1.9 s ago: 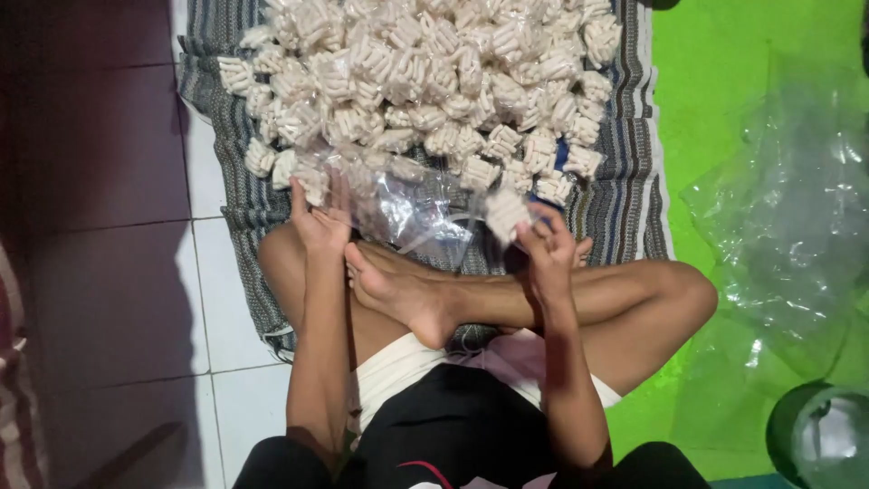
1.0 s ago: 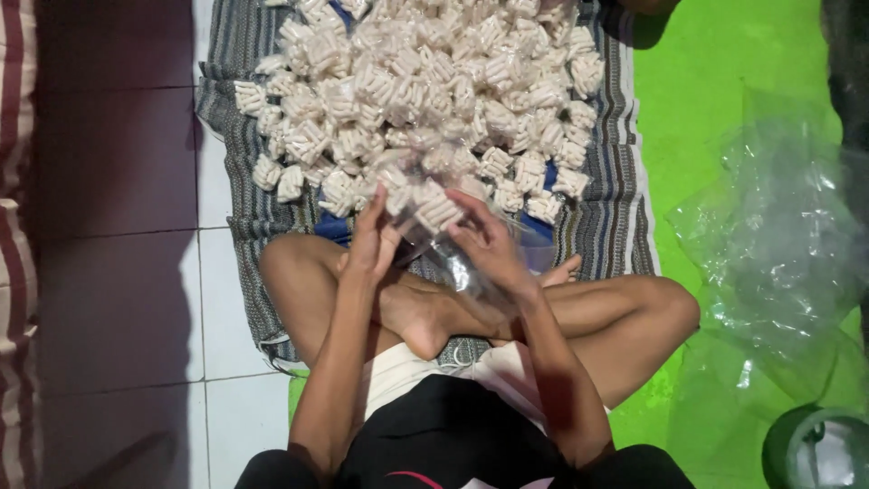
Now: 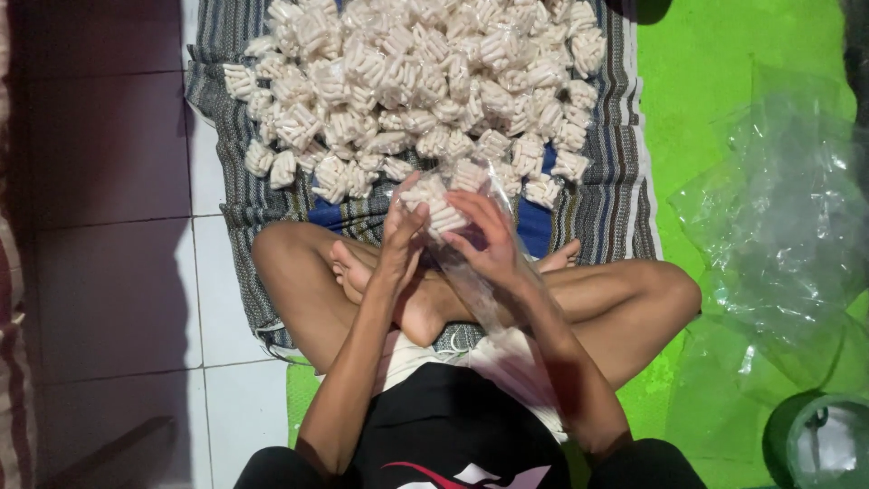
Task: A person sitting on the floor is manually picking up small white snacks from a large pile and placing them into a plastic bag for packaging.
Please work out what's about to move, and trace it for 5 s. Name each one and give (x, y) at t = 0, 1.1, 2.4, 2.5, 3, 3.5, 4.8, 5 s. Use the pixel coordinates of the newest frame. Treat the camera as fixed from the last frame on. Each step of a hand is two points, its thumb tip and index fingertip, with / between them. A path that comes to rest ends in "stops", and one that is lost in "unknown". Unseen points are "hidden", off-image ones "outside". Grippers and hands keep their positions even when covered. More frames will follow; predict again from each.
clear plastic bag: (482, 244) (471, 255) (461, 262) (460, 259) (453, 251) (452, 250) (319, 230) (334, 238)
small packet of white snacks: (421, 197) (414, 207) (416, 206) (414, 202) (403, 206) (401, 208) (229, 225) (246, 228)
small packet of white snacks: (445, 217) (435, 230) (433, 223) (433, 220) (425, 225) (420, 224) hidden hidden
left hand: (428, 202)/(417, 175) (430, 212)/(426, 187) (443, 206)/(438, 207) (440, 204)/(434, 204) (424, 213)/(421, 204) (428, 213)/(422, 205) (190, 208)/(214, 207) (210, 212)/(230, 210)
right hand: (440, 234)/(445, 198) (434, 251)/(434, 205) (433, 225)/(433, 201) (428, 230)/(435, 197) (420, 237)/(424, 204) (417, 235)/(423, 203) (499, 196)/(487, 195) (476, 173)/(489, 150)

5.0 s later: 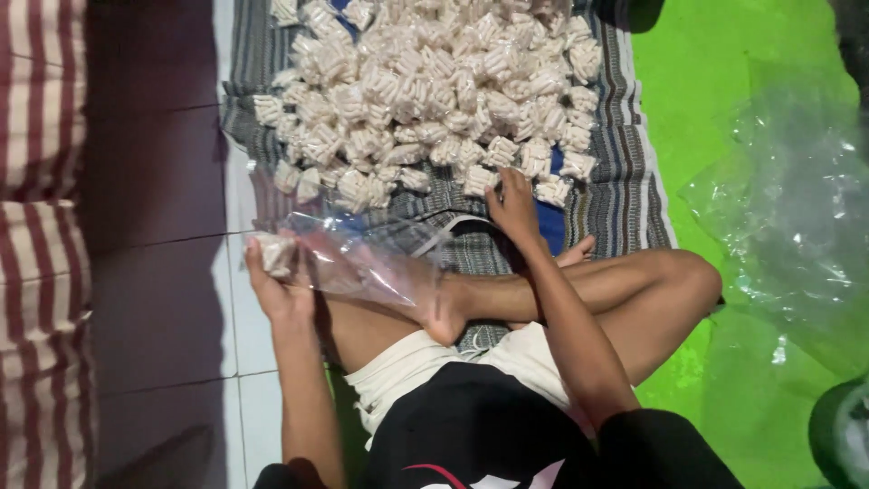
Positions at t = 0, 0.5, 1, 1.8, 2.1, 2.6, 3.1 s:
clear plastic bag: (356, 258) (351, 243) (380, 307) (443, 321) (484, 330) (504, 353) (513, 357)
small packet of white snacks: (276, 254) (254, 251) (215, 319) (382, 345) (422, 337) (453, 361) (463, 372)
small packet of white snacks: (479, 181) (489, 177) outside (562, 365) (526, 346) (509, 338) (472, 348)
left hand: (244, 241)/(262, 239) (216, 242)/(238, 232) (158, 348)/(187, 273) (344, 354)/(366, 302) (405, 340)/(421, 307) (436, 398)/(437, 334) (455, 380)/(448, 322)
right hand: (486, 187)/(496, 165) (468, 192)/(499, 152) (832, 411)/(867, 365) (565, 380)/(572, 319) (539, 361)/(533, 310) (527, 350)/(524, 303) (494, 355)/(492, 316)

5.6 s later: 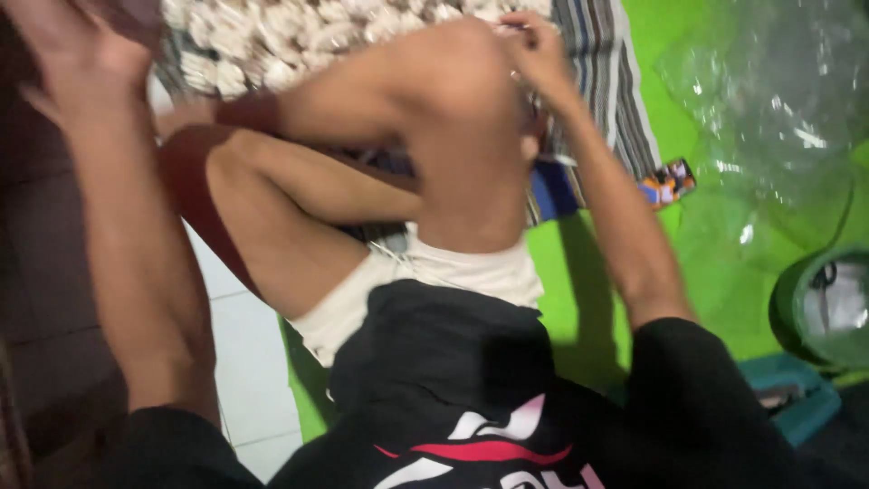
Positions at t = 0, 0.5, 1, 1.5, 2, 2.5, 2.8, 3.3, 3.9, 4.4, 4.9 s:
clear plastic bag: hidden (289, 10) (395, 52) (378, 60) (380, 83) (376, 81) (391, 86) (400, 91) (409, 102) (423, 113) (424, 122)
small packet of white snacks: hidden (219, 81) (315, 98) (305, 92) (322, 110) (310, 111) (329, 118) (350, 121) (352, 125) (365, 135) (364, 148)
small packet of white snacks: hidden (193, 38) (301, 55) (291, 52) (306, 72) (292, 73) (318, 78) (335, 83) hidden hidden hidden
small packet of white snacks: hidden hidden (500, 39) (522, 34) (490, 30) (481, 38) (432, 62) (368, 55) (331, 66) (334, 79) (350, 96)
right hand: (517, 40)/(501, 18) outside (485, 55)/(500, 11) (523, 21)/(512, 7) (492, 21)/(480, 13) (483, 36)/(500, 8) (428, 91)/(440, 34) (369, 76)/(380, 31) (358, 86)/(347, 50) (364, 97)/(342, 60) (377, 111)/(358, 76)

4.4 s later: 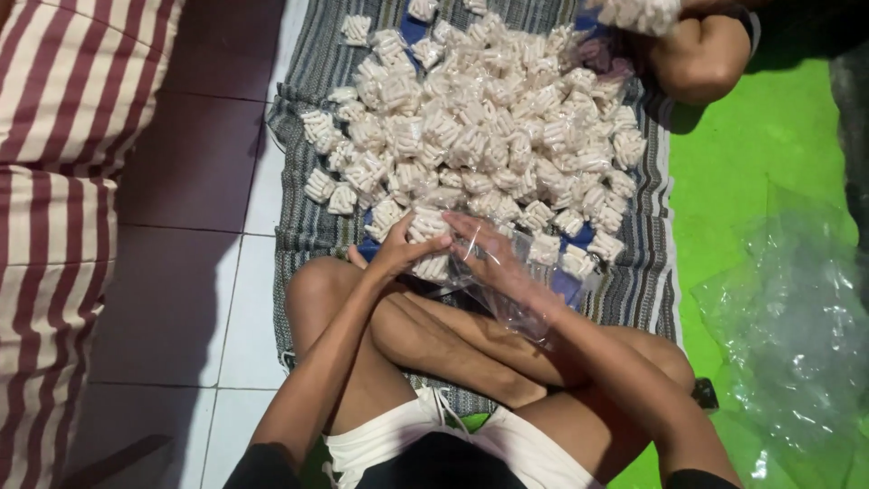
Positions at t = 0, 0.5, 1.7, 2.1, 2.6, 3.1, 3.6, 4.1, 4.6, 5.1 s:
clear plastic bag: (489, 269) (485, 272) (465, 217) (465, 232) (462, 238) (481, 261) (480, 273) (472, 301) stops
small packet of white snacks: (430, 265) (424, 272) (399, 239) (400, 242) (400, 243) (408, 252) (407, 260) (414, 289) stops
small packet of white snacks: (429, 225) (431, 232) (390, 200) (394, 202) (394, 202) (414, 208) (416, 219) (427, 247) stops
small packet of white snacks: (545, 250) (545, 250) (570, 229) (605, 238) (568, 253) (484, 284) (470, 281) (466, 291) (475, 285) (467, 290)
left hand: (438, 245)/(426, 220) (429, 254)/(421, 231) (396, 207)/(393, 199) (410, 211)/(403, 203) (413, 215)/(400, 198) (427, 228)/(421, 208) (420, 228)/(416, 217) (443, 264)/(440, 247) (435, 258)/(435, 244) (439, 266)/(438, 250)
right hand: (448, 245)/(442, 214) (452, 255)/(447, 226) (547, 225)/(568, 214) (589, 244)/(618, 235) (546, 257)/(549, 236) (467, 261)/(456, 208) (454, 265)/(445, 218) (454, 290)/(446, 253) (456, 292)/(454, 252) (450, 293)/(442, 244)

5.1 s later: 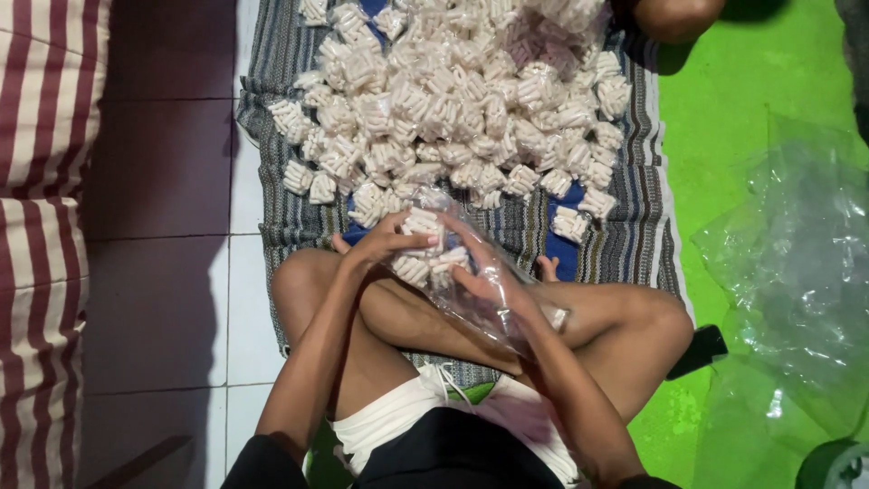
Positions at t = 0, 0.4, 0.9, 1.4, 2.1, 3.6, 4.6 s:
clear plastic bag: (472, 272) (472, 283) (478, 261) (478, 254) (477, 249) (481, 250) (484, 256)
small packet of white snacks: (448, 268) (445, 276) (471, 235) (464, 222) (460, 221) hidden (454, 215)
left hand: (435, 243)/(434, 226) (439, 251)/(441, 230) (432, 239)/(432, 216) (433, 234)/(433, 206) (421, 220)/(413, 190) (478, 240)/(478, 211) (438, 232)/(433, 200)
right hand: (450, 269)/(436, 221) (447, 271)/(434, 237) (466, 243)/(480, 226) (463, 239)/(486, 211) (459, 240)/(480, 207) (448, 262)/(448, 250) (452, 238)/(455, 226)

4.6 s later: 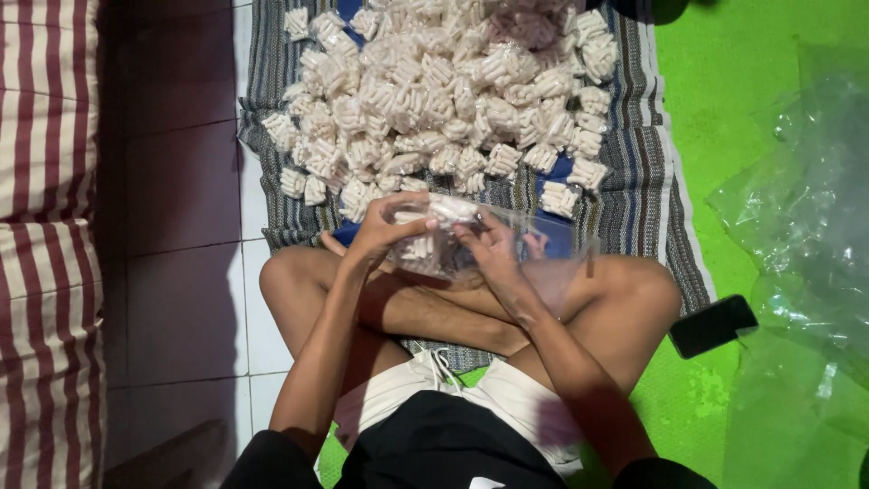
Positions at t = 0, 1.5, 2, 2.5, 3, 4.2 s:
clear plastic bag: (489, 247) (482, 265) (476, 265) (477, 266) (476, 263) (468, 276)
small packet of white snacks: (421, 254) (415, 268) (422, 275) (420, 275) (423, 271) hidden
small packet of white snacks: (411, 220) (406, 237) (410, 239) (409, 242) (410, 240) (410, 277)
small packet of white snacks: (454, 209) (445, 222) (452, 219) (439, 225) (439, 225) (443, 246)
left hand: (436, 228)/(431, 196) (431, 240)/(423, 222) (440, 247)/(431, 210) (443, 257)/(434, 213) (444, 260)/(438, 215) (438, 301)/(420, 252)
right hand: (453, 232)/(457, 220) (442, 244)/(456, 215) (447, 244)/(456, 220) (440, 250)/(446, 228) (450, 250)/(458, 221) (421, 273)/(448, 236)

